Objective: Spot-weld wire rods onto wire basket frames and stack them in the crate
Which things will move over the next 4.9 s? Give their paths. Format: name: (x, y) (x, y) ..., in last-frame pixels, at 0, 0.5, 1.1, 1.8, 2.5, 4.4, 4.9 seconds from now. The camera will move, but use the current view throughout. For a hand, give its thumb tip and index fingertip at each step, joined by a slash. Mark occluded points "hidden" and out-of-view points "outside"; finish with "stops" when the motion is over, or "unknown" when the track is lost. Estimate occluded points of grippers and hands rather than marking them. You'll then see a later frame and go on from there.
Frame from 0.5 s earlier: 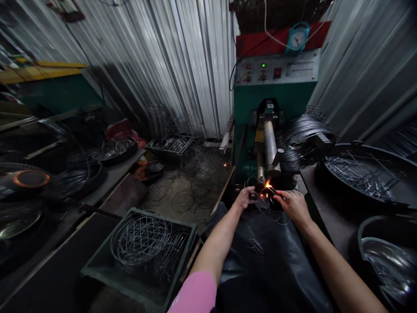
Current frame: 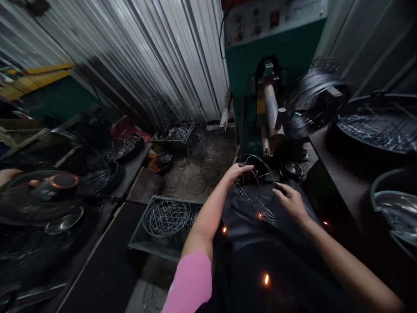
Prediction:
round wire basket frame: (256, 180) (260, 196) (257, 193) (259, 187) (241, 183) (222, 184) (221, 184)
left hand: (252, 167)/(247, 171) (243, 179)/(236, 173) (235, 199)/(230, 196) (236, 200)/(234, 201) (222, 199)/(222, 199) (215, 206)/(217, 205) (214, 207)/(216, 205)
right hand: (273, 188)/(271, 184) (282, 200)/(281, 200) (282, 199)/(280, 197) (288, 193)/(284, 188) (271, 212)/(270, 208) (300, 219)/(297, 223) (292, 221)/(291, 224)

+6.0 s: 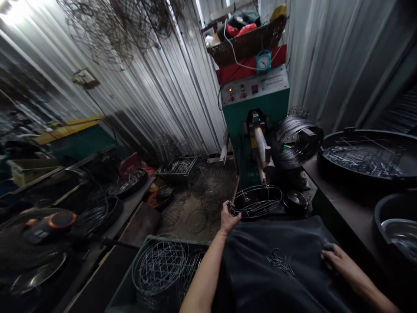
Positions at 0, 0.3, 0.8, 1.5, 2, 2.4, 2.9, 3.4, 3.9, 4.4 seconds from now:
round wire basket frame: (257, 201) (259, 202) (259, 200) (259, 199) (265, 197) (259, 191) (257, 190) (259, 188) (255, 183) (253, 180)
left hand: (240, 214)/(231, 203) (246, 216)/(236, 208) (248, 217)/(238, 211) (247, 217)/(239, 213) (248, 208)/(244, 213) (245, 195)/(240, 202) (244, 195)/(238, 202) (242, 192)/(236, 197) (238, 184)/(232, 189) (237, 182)/(231, 187)
right hand: (320, 249)/(322, 250) (317, 247)/(324, 254) (318, 246)/(322, 252) (323, 244)/(327, 248) (325, 241)/(328, 241) (320, 236)/(323, 237) (321, 236)/(320, 237) (304, 207)/(302, 206) (272, 195)/(271, 197) (270, 190)/(270, 192)

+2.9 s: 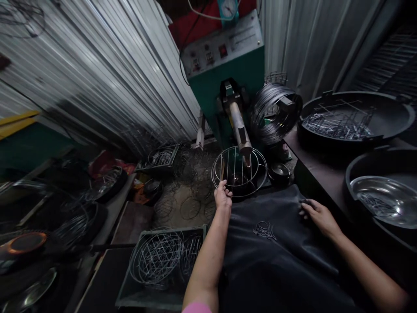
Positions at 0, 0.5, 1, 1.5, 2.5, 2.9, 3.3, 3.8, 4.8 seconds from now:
round wire basket frame: (239, 171) (241, 170) (236, 165) (234, 162) (235, 163) stops
left hand: (226, 179)/(222, 186) (224, 176)/(219, 182) (219, 169)/(214, 174) (217, 167)/(212, 172) (219, 166)/(214, 173) (219, 167)/(214, 173) (219, 168)/(215, 174) (219, 170)/(214, 176) (221, 173)/(215, 179)
right hand: (301, 204)/(300, 204) (284, 182)/(283, 181) (254, 175)/(254, 176) (251, 171)/(251, 172) (252, 170)/(252, 172) (252, 170)/(251, 171) (284, 190)/(282, 187) (291, 198)/(293, 197) (254, 175)/(253, 176)

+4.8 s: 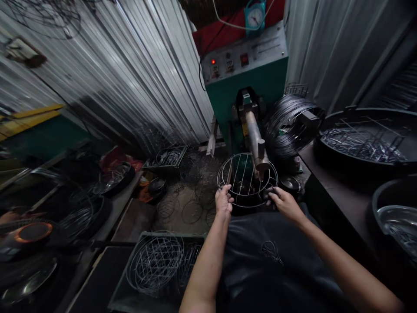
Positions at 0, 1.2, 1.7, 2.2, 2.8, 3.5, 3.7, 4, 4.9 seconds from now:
left hand: (230, 185)/(224, 191) (230, 181)/(225, 187) (227, 177)/(224, 182) (231, 182)/(225, 187) (233, 186)/(224, 190) (237, 185)/(228, 189) (238, 183)/(229, 188) (237, 181)/(230, 187) (238, 183)/(232, 191)
right hand: (267, 192)/(266, 193) (265, 185)/(264, 186) (305, 221)/(304, 218) unknown

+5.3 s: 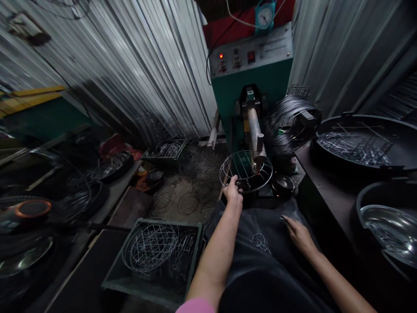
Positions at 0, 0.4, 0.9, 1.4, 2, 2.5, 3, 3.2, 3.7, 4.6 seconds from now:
left hand: (234, 174)/(231, 183) (222, 168)/(222, 174) (228, 172)/(222, 176) (227, 172)/(220, 176) unknown
right hand: (286, 224)/(280, 219) (285, 220)/(285, 219) (262, 182)/(260, 179) (256, 181)/(255, 182) (259, 178)/(258, 180) (269, 179)/(266, 179) (287, 208)/(283, 207) (263, 190)/(257, 188) (285, 213)/(287, 216) (257, 184)/(254, 185)

